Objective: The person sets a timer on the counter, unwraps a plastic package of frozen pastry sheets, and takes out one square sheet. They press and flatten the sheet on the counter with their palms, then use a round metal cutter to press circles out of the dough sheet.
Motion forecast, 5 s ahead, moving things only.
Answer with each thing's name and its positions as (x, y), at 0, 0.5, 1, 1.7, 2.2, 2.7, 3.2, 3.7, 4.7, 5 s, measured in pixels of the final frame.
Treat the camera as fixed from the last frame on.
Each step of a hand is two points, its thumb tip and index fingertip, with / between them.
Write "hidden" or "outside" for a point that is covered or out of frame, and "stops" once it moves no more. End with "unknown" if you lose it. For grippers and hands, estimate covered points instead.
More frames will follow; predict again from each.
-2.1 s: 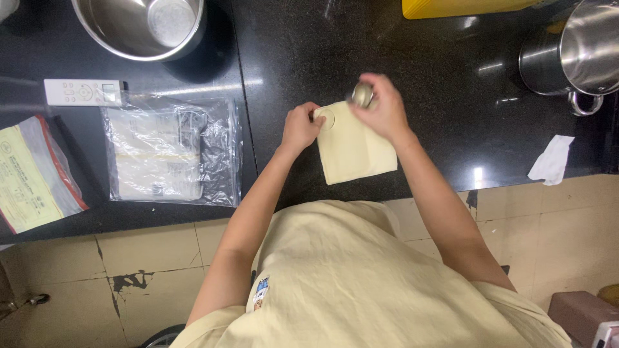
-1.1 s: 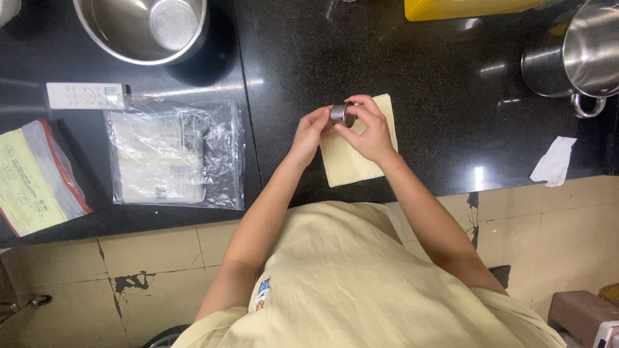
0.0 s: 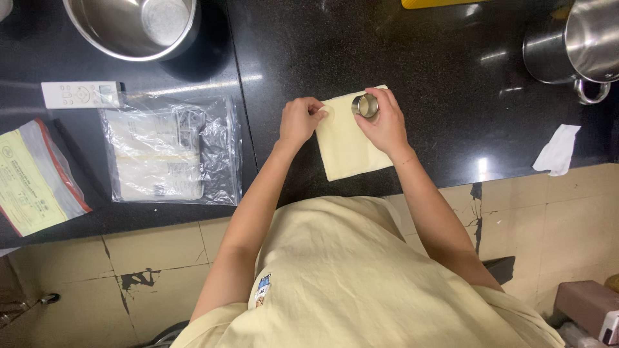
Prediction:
round metal ring cutter: (365, 105) (361, 106) (349, 110) (347, 109) (344, 109) hidden hidden hidden hidden hidden
left hand: (325, 114)/(323, 109) (328, 125)/(324, 112) (328, 139)/(325, 114) (326, 138)/(323, 115) (326, 137)/(323, 114) (375, 103)/(373, 84) (378, 119)/(382, 82) (378, 114)/(381, 80) (304, 111)/(294, 89) (315, 126)/(305, 99)
right hand: (357, 117)/(367, 90) (353, 118)/(362, 91) (344, 121)/(347, 94) (342, 120)/(347, 92) (331, 93)/(345, 60) (308, 90)/(323, 48) (305, 102)/(329, 59) (306, 103)/(328, 64) (327, 121)/(325, 99) (331, 120)/(335, 108)

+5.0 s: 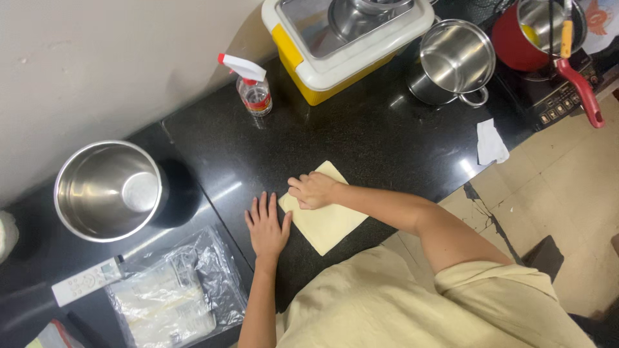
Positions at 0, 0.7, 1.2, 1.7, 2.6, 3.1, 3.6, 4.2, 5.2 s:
left hand: (289, 212)/(272, 195) (304, 215)/(282, 195) (303, 214)/(282, 192) (303, 214)/(282, 192) (305, 216)/(289, 194) stops

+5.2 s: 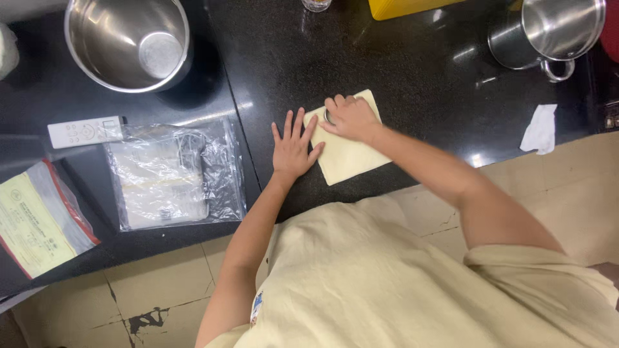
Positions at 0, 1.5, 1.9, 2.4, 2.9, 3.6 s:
left hand: (323, 144)/(315, 116) (322, 147)/(313, 119) (322, 145)/(313, 118) (340, 132)/(329, 105) (340, 119)/(327, 106) (334, 119)/(319, 106)
right hand: (324, 124)/(335, 107) (321, 123)/(333, 114) (322, 123)/(334, 113) (353, 132)/(366, 98) (358, 137)/(368, 113) (356, 135)/(368, 106)

